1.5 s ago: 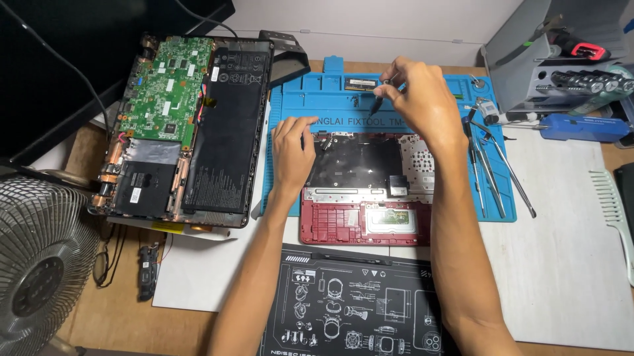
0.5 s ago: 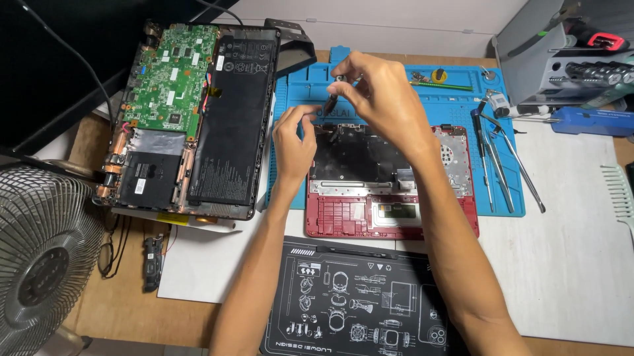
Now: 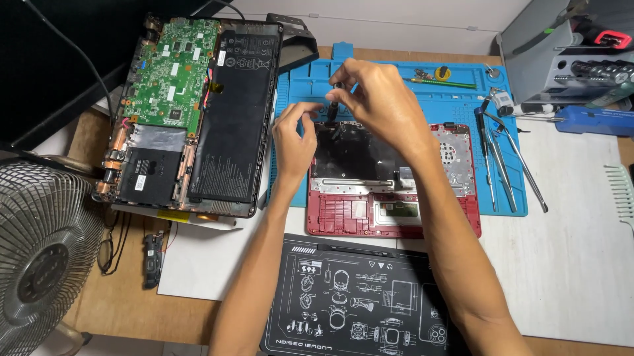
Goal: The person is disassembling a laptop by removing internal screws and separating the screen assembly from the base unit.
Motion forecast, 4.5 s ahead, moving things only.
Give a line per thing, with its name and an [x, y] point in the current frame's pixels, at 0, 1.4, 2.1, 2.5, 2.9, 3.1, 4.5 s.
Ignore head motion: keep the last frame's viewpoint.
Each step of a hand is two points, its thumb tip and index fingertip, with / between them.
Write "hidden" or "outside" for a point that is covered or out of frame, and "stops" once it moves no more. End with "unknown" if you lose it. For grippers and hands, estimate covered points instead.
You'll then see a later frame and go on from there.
left hand: [305, 114]/[321, 110] [335, 117]/[330, 117] [333, 123]/[320, 93] [333, 129]/[318, 82] [332, 130]/[316, 78] [325, 129]/[309, 84] [331, 130]/[314, 77]

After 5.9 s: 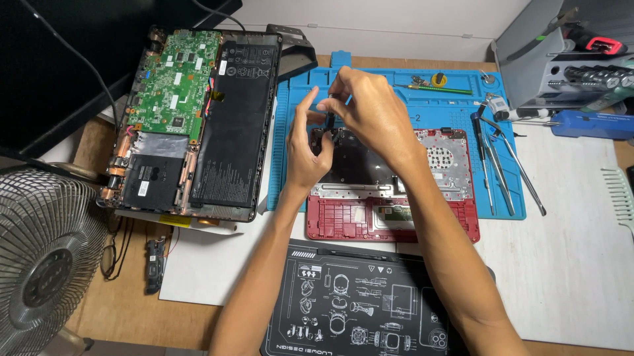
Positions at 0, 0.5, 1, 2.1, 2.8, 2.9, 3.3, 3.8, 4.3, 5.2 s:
black and silver precision screwdriver: [330, 117] [331, 117] [336, 109] [385, 96] [383, 101] [383, 101] [385, 101] [390, 101] [394, 99] [378, 88]
left hand: [327, 135]/[316, 88] [327, 133]/[316, 89] [334, 128]/[327, 119] [335, 126]/[329, 133] [333, 126]/[331, 129] [333, 126]/[331, 129] [335, 125]/[333, 129] [341, 115]/[337, 118] [360, 93]/[357, 91] [327, 117]/[330, 115]
right hand: [323, 104]/[333, 96] [323, 103]/[333, 94] [326, 93]/[342, 91] [377, 82]/[389, 81] [378, 90]/[386, 89] [377, 91]/[388, 89] [380, 91]/[390, 89] [386, 91]/[397, 89] [390, 87]/[402, 88] [359, 93]/[379, 85]

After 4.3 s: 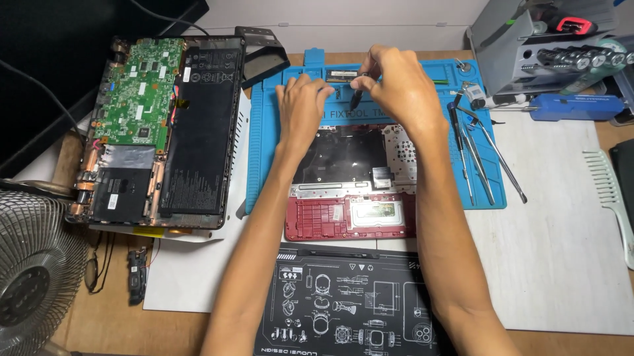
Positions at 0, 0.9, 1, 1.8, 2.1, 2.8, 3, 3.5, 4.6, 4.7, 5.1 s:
black and silver precision screwdriver: [358, 95] [341, 85] [342, 90] [346, 92] [340, 89] [436, 98] [448, 165] [434, 178] stops
left hand: [330, 91]/[328, 89] [296, 117]/[299, 115] [296, 118]/[299, 117] [296, 118]/[298, 117] [295, 118]/[298, 116] [300, 114]/[301, 118] [331, 115]/[330, 118] [384, 127]/[377, 120] [384, 126]/[389, 126] stops
right hand: [353, 83]/[364, 83] [322, 92]/[342, 82] [324, 91]/[344, 82] [337, 95]/[345, 92] [329, 96]/[342, 95] [434, 97]/[430, 102] [434, 142]/[443, 145] [420, 153]/[426, 156] stops

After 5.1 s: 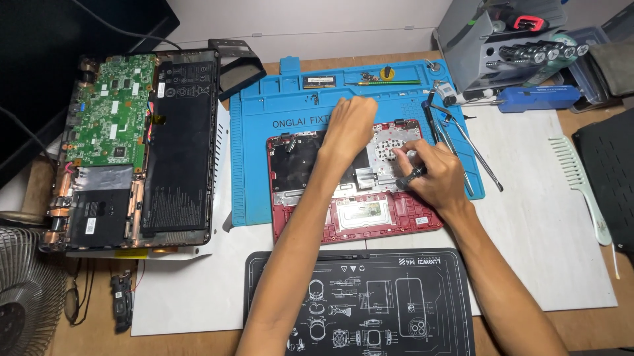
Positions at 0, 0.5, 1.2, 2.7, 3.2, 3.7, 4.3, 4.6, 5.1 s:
black and silver precision screwdriver: [413, 176] [413, 176] [412, 175] [413, 176] [414, 175] [414, 175] [421, 169] [431, 163] [533, 149]
thin antenna wires: hidden [386, 120] hidden [384, 115] [377, 111] [370, 106] [372, 111] stops
left hand: [365, 126]/[365, 128] [376, 107]/[375, 112] [370, 124]/[377, 120] [373, 105]/[370, 114] [359, 102]/[356, 110] [345, 90]/[343, 98] [342, 82]/[339, 91] [362, 88]/[345, 103] [372, 89]/[357, 101]
right hand: [397, 152]/[403, 154] [398, 152]/[403, 154] [396, 153]/[402, 154] [398, 153]/[404, 155] [398, 153]/[404, 155] [398, 152]/[403, 154] [406, 145]/[411, 147] [414, 142]/[425, 140] [529, 154]/[532, 147]

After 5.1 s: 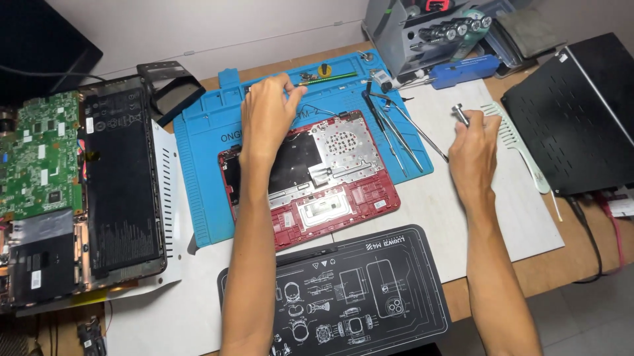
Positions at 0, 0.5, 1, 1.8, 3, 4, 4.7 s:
black and silver precision screwdriver: [464, 119] [465, 123] [465, 128] [464, 138] stops
left hand: [305, 89]/[293, 103] [312, 103]/[299, 115] [240, 209]/[238, 200] [248, 182]/[230, 172] [249, 255]/[236, 235] [248, 256]/[241, 234] [297, 233]/[298, 223]
right hand: [462, 125]/[464, 117] [462, 127]/[467, 120] [428, 123]/[436, 111] [366, 152]/[368, 149] [372, 173]/[378, 164] [379, 217]/[383, 176] [373, 214]/[416, 167]

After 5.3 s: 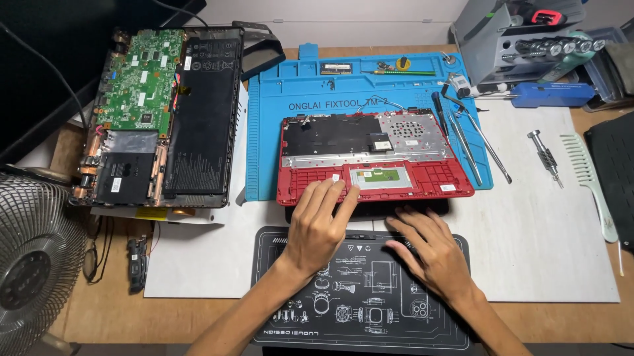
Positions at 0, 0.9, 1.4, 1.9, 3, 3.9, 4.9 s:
red laptop with exposed chassis: [368, 158] [380, 127] [365, 163] [362, 166] stops
left hand: [342, 193]/[354, 186] [357, 139]/[361, 130] [342, 202]/[352, 198] [331, 212]/[349, 206] [289, 113]/[285, 108] [288, 108]/[295, 116] [308, 220]/[302, 195]
right hand: [388, 245]/[390, 222] [389, 244]/[392, 218] [398, 249]/[397, 240] [399, 248]/[397, 238] [447, 106]/[439, 99] [419, 107]/[416, 107] [426, 199]/[445, 179]

